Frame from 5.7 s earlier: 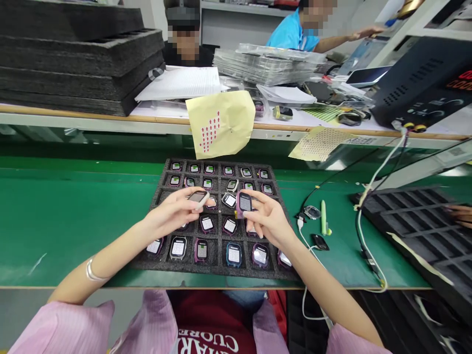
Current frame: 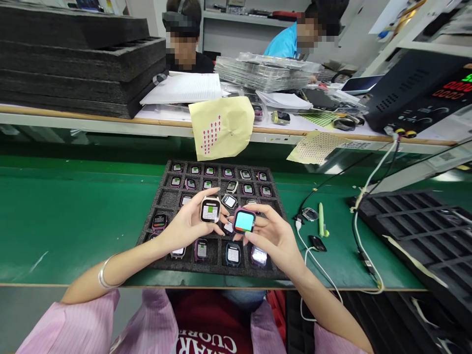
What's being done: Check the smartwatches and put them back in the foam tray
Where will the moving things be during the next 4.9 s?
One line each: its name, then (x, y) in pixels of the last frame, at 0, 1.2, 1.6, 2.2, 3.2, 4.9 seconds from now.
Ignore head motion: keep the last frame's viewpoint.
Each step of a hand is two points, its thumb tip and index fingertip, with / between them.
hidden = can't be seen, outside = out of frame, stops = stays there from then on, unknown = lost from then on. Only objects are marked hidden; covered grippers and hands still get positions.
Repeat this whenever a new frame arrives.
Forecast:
white smartwatch: (211, 209) (166, 196) hidden hidden (166, 199) (166, 199)
purple smartwatch: (244, 221) (274, 208) hidden hidden hidden (274, 209)
purple smartwatch: (186, 201) (186, 201) (185, 189) (184, 172) (205, 203) hidden
purple smartwatch: hidden (251, 204) (252, 195) (253, 181) (242, 211) hidden
left hand: (223, 222)/(223, 189) (176, 200)/(176, 190) (189, 202)/(189, 194) (186, 172)/(198, 166) (212, 199)/(217, 188) unknown
right hand: (245, 231)/(245, 209) (273, 210)/(271, 199) unknown

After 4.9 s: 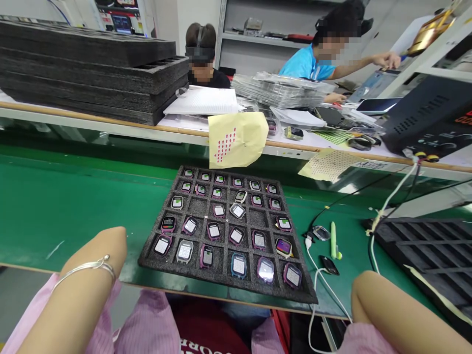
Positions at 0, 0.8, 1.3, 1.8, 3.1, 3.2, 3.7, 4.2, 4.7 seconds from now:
purple smartwatch: hidden hidden (212, 217) (215, 219) (212, 216) (213, 216) (204, 200) hidden hidden
purple smartwatch: hidden (283, 216) (250, 229) (251, 231) (251, 231) (251, 231) (256, 213) hidden hidden

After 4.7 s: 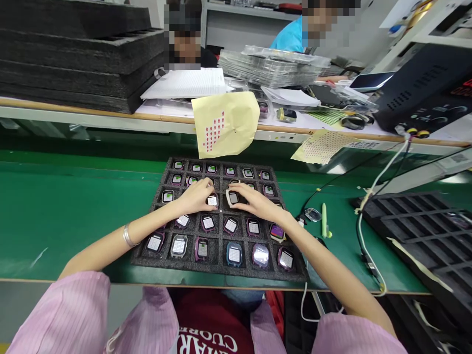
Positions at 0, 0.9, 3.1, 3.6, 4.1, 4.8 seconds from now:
purple smartwatch: (212, 201) (205, 201) hidden hidden (166, 208) (212, 217)
white smartwatch: (233, 198) (243, 216) hidden hidden (250, 215) (246, 220)
left hand: (215, 207)/(215, 195) (207, 214)/(214, 187) unknown
right hand: (232, 206)/(227, 191) (241, 209)/(236, 196) unknown

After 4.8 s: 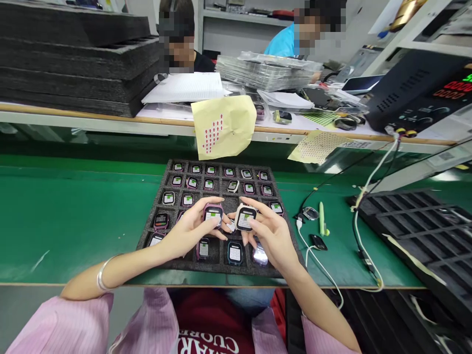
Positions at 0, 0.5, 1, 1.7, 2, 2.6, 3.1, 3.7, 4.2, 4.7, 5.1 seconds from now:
purple smartwatch: (213, 215) (211, 213) (210, 213) (209, 213) (213, 199) (209, 202) (209, 202) (209, 202) hidden hidden hidden
white smartwatch: (246, 217) (249, 220) (246, 226) (240, 212) (231, 203) stops
purple smartwatch: (161, 221) (161, 221) (161, 221) (161, 221) (161, 221) (161, 221) (159, 219) (202, 204) (211, 215) stops
cream smartwatch: (276, 230) (276, 230) (276, 230) (276, 230) (276, 230) (276, 230) (282, 217) (246, 220) (242, 221) (246, 224) (247, 223)
left hand: (222, 217)/(225, 201) (224, 224)/(222, 195) (222, 214)/(223, 202) (225, 232)/(217, 193) (217, 207)/(218, 193) (156, 226)/(160, 218) (159, 228)/(164, 217) (201, 222)/(203, 198) (204, 224)/(219, 200) (221, 227)/(223, 197) (221, 233)/(223, 195)
right hand: (247, 218)/(242, 197) (247, 228)/(245, 197) (248, 229)/(244, 204) (234, 224)/(234, 199) (229, 209)/(227, 194) (274, 235)/(272, 226) (278, 224)/(277, 212) (243, 233)/(246, 208) (245, 231)/(244, 205) (249, 234)/(248, 205) (249, 233)/(249, 202)

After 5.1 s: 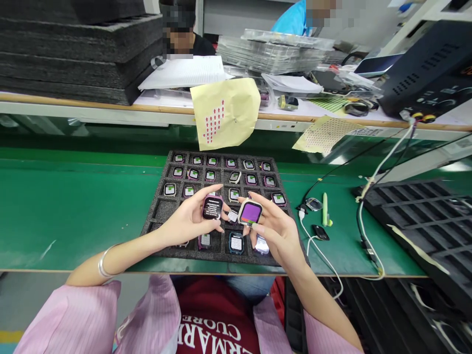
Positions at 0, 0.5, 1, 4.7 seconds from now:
purple smartwatch: (212, 207) (213, 208) (213, 209) (175, 210)
left hand: (223, 223)/(225, 185) (220, 222)/(227, 186) (221, 213)/(228, 190) (182, 220)/(193, 172)

